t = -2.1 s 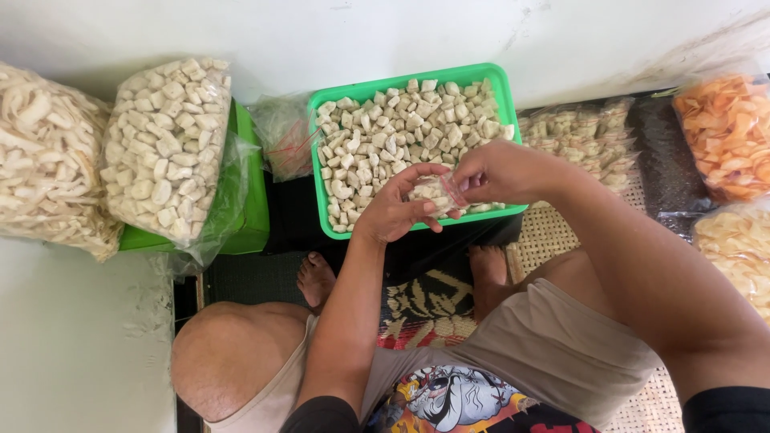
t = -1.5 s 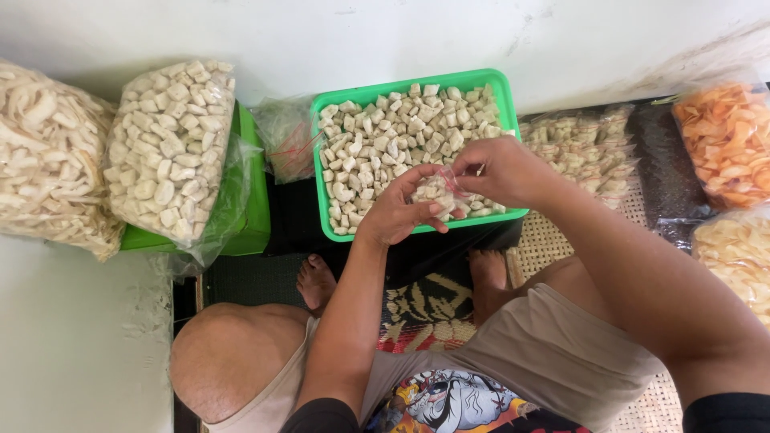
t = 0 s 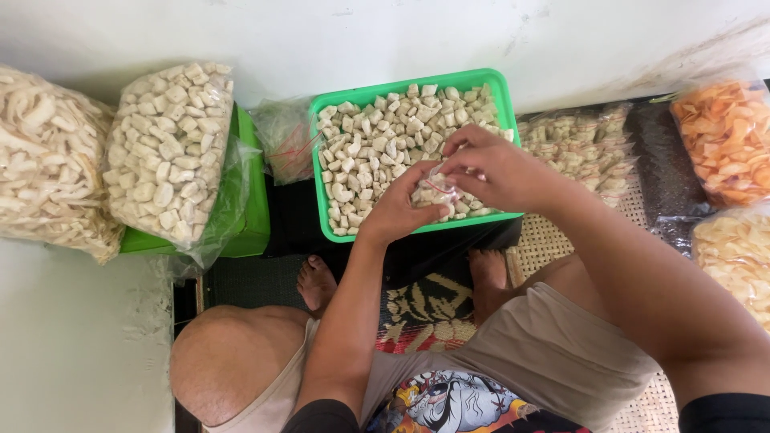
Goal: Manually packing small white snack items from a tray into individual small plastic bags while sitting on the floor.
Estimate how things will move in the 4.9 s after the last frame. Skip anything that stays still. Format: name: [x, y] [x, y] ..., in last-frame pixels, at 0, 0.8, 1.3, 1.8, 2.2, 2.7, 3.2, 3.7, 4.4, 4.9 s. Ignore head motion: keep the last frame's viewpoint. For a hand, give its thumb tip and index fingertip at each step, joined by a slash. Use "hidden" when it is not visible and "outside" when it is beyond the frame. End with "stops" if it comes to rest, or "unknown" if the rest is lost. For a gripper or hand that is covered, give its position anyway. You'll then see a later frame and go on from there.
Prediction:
small clear zip bag of white snacks: [434, 192] [446, 180] [444, 178] [443, 182] [449, 194] [449, 192] [447, 200] [439, 215] [435, 196] [404, 174]
left hand: [449, 218]/[446, 169] [459, 191]/[445, 148] [449, 192]/[442, 149] [460, 199]/[446, 148] [476, 217]/[455, 156] [473, 216]/[453, 161] [462, 222]/[454, 174] [457, 248]/[452, 217] [456, 220]/[448, 183] [431, 189]/[416, 155]
right hand: [452, 180]/[446, 176] [463, 178]/[465, 189] [457, 179]/[454, 174] [459, 189]/[452, 180] [465, 185]/[449, 186] [468, 179]/[447, 192] [472, 181]/[446, 206] [454, 202]/[450, 227] [475, 183]/[444, 202] [485, 129]/[479, 129]

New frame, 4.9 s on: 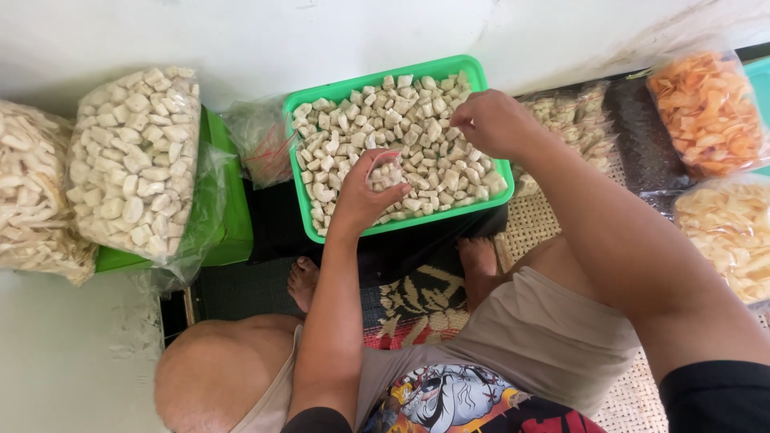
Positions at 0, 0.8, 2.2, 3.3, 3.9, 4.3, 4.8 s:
small clear zip bag of white snacks: [386, 177] [359, 179] [361, 178] [361, 179] [395, 176] [419, 193] [416, 200]
left hand: [414, 190]/[397, 157] [383, 186]/[365, 159] [385, 185]/[366, 158] [386, 186]/[366, 159] [421, 188]/[404, 155] [446, 209]/[433, 177] [442, 219]/[433, 184]
right hand: [464, 127]/[458, 126] [426, 146]/[424, 149] [423, 145]/[420, 149] [415, 165]/[415, 164] [424, 160]/[418, 148] [432, 192]/[424, 182] [425, 200]/[419, 191]

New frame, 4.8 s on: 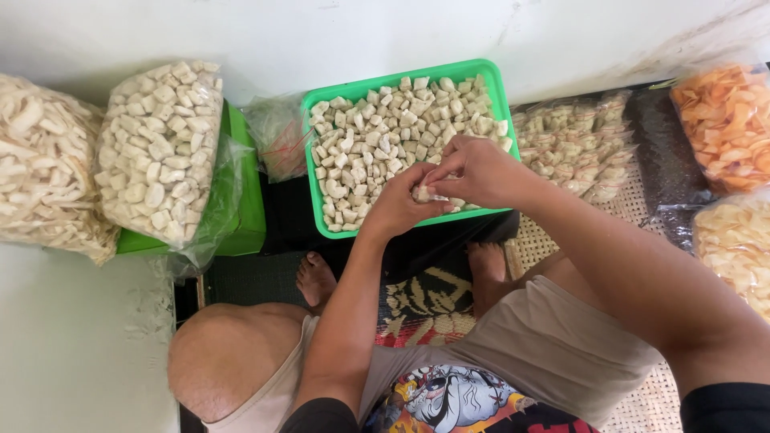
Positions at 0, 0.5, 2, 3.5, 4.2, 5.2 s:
small clear zip bag of white snacks: [427, 192] [434, 190] [373, 173] [373, 175] [377, 171] [383, 172]
left hand: [453, 212]/[445, 177] [452, 209]/[446, 175] [390, 176]/[382, 150] [392, 177]/[383, 150] [395, 177]/[386, 149] [403, 175]/[396, 152]
right hand: [437, 192]/[431, 184] [452, 194]/[424, 187] [431, 180]/[425, 174] [460, 139]/[456, 142] [479, 128]/[473, 127] [492, 113]/[487, 111]

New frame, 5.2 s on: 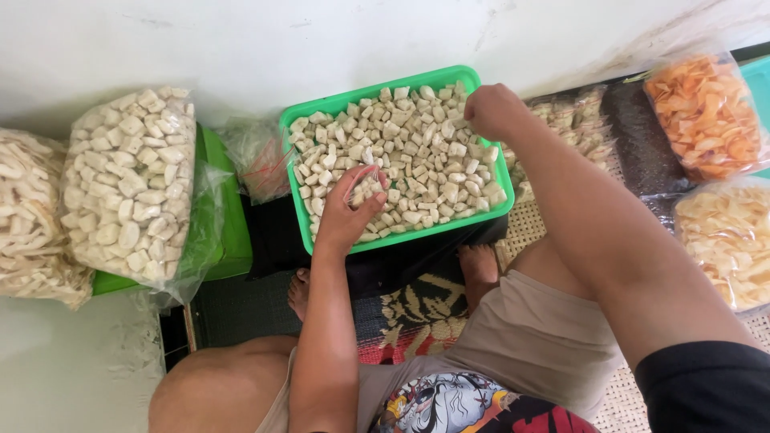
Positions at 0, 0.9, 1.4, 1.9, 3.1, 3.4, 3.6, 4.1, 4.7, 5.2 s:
small clear zip bag of white snacks: [366, 189] [371, 190] [391, 185] [416, 194] [425, 192] [422, 193] stops
left hand: [387, 191]/[378, 167] [390, 196]/[382, 170] [419, 197]/[403, 162] [443, 207]/[427, 172] [447, 208]/[427, 159] [446, 208]/[425, 158] [446, 206]/[426, 154] [441, 214]/[420, 158] stops
right hand: [471, 121]/[466, 119] [468, 134]/[475, 131] [446, 129]/[439, 126] [427, 184]/[421, 182] [435, 183]/[430, 172] [430, 183]/[431, 177] [428, 178]/[430, 174] [440, 173]/[421, 181] [437, 176]/[431, 191] [437, 175]/[427, 192]

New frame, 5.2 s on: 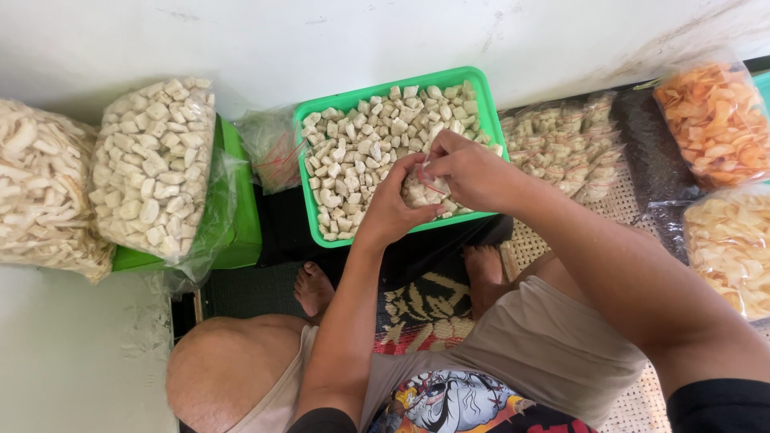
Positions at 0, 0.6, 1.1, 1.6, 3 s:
left hand: [447, 214]/[424, 158] [449, 207]/[425, 150] [450, 209]/[427, 151] [449, 204]/[427, 165] [445, 211]/[436, 177]
right hand: [443, 170]/[433, 186] [455, 175]/[433, 188] [454, 178]/[438, 193] [434, 197]/[430, 193] [444, 192]/[439, 193]

